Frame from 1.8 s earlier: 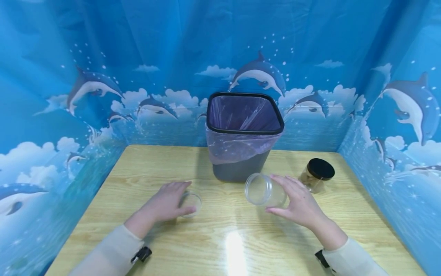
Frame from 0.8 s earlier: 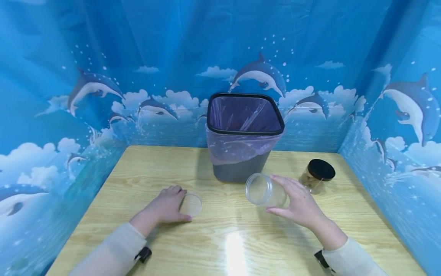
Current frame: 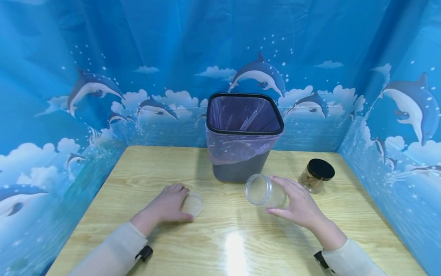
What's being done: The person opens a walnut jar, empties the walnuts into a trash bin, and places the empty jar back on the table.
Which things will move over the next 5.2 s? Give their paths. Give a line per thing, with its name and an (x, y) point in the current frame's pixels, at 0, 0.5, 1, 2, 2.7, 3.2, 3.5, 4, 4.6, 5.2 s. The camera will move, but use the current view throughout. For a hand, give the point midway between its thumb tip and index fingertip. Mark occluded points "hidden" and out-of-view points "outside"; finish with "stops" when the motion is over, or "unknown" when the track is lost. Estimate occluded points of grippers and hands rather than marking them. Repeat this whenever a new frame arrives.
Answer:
clear plastic jar: (266, 192) (264, 192) (262, 192) (258, 190) (253, 190) (251, 191) (249, 192) stops
translucent round lid: (192, 205) (197, 199) (204, 193) (218, 189) (221, 189) (221, 190) (224, 190) (227, 190) (232, 191) (233, 192)
left hand: (190, 204) (196, 198) (203, 193) (217, 187) (222, 188) (225, 189) (228, 190) (232, 190) (236, 192) (238, 193)
right hand: (268, 195) (267, 195) (264, 195) (261, 194) (255, 193) (253, 194) (252, 195) (249, 196) stops

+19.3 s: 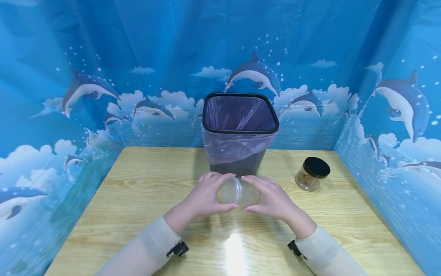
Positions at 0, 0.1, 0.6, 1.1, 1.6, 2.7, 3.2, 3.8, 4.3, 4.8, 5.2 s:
clear plastic jar: (243, 192) (243, 193) (243, 193) (244, 192) (240, 192) (228, 188) (218, 188) (207, 185) (195, 183) (187, 181) (182, 180)
translucent round lid: (229, 191) (229, 191) (229, 191) (229, 191) (225, 191) (217, 188) (210, 187) (200, 184) (191, 180) (184, 177) (179, 175)
left hand: (235, 191) (235, 191) (235, 191) (235, 190) (232, 190) (223, 187) (214, 187) (204, 183) (194, 179) (188, 176) (183, 174)
right hand: (243, 195) (243, 195) (243, 195) (243, 194) (241, 194) (254, 188) (264, 186) (280, 180) (292, 176) (302, 171) (311, 167)

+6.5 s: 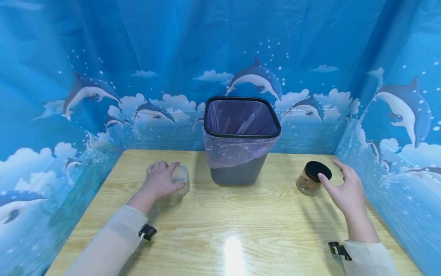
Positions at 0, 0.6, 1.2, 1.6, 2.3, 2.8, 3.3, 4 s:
left hand: (181, 172) (180, 172) (179, 171) (179, 171) (183, 177) (189, 181) (195, 186) (202, 189)
right hand: (328, 167) (329, 167) (328, 170) (328, 172) (326, 172) (323, 174) (319, 174) (312, 176)

